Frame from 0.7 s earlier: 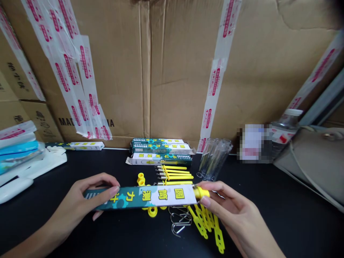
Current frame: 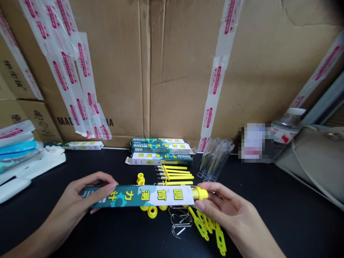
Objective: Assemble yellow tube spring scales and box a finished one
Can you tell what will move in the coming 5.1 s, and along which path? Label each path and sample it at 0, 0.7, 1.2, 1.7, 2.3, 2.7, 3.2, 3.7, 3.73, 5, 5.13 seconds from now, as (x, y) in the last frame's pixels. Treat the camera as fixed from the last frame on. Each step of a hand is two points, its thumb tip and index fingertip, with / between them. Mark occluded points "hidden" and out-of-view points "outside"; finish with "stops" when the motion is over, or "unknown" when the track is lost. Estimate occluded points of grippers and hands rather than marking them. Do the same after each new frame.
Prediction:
teal and white spring scale box: (139, 196) (140, 202) (139, 201) (140, 207) (139, 212) (133, 202) (133, 200) (134, 204) (134, 204) (138, 208) (139, 209)
assembled yellow tube spring scale: (199, 193) (205, 208) (201, 201) (200, 208) hidden hidden hidden hidden hidden hidden hidden
left hand: (120, 182)/(116, 188) (118, 180)/(111, 188) (118, 181)/(110, 190) (120, 186)/(120, 192) (118, 189)/(113, 196) (112, 186)/(108, 188) (115, 187)/(110, 186) (117, 187)/(112, 188) (117, 187)/(112, 188) (119, 190)/(105, 198) (120, 192)/(106, 201)
right hand: (196, 198)/(198, 189) (196, 207)/(205, 207) (200, 203)/(191, 189) (194, 217)/(206, 216) (194, 210)/(198, 209) (191, 216)/(190, 196) (195, 211)/(192, 190) (193, 217)/(189, 193) (193, 216)/(190, 193) (195, 218)/(195, 185) (193, 222)/(196, 192)

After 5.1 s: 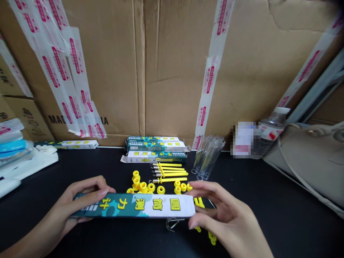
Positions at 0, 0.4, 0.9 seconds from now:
teal and white spring scale box: (133, 206) (133, 208) (153, 203)
left hand: (115, 190)/(100, 200) (117, 192)/(102, 203) (106, 190)/(123, 181)
right hand: (185, 216)/(189, 187) (185, 221)/(185, 193) (198, 197)/(186, 180)

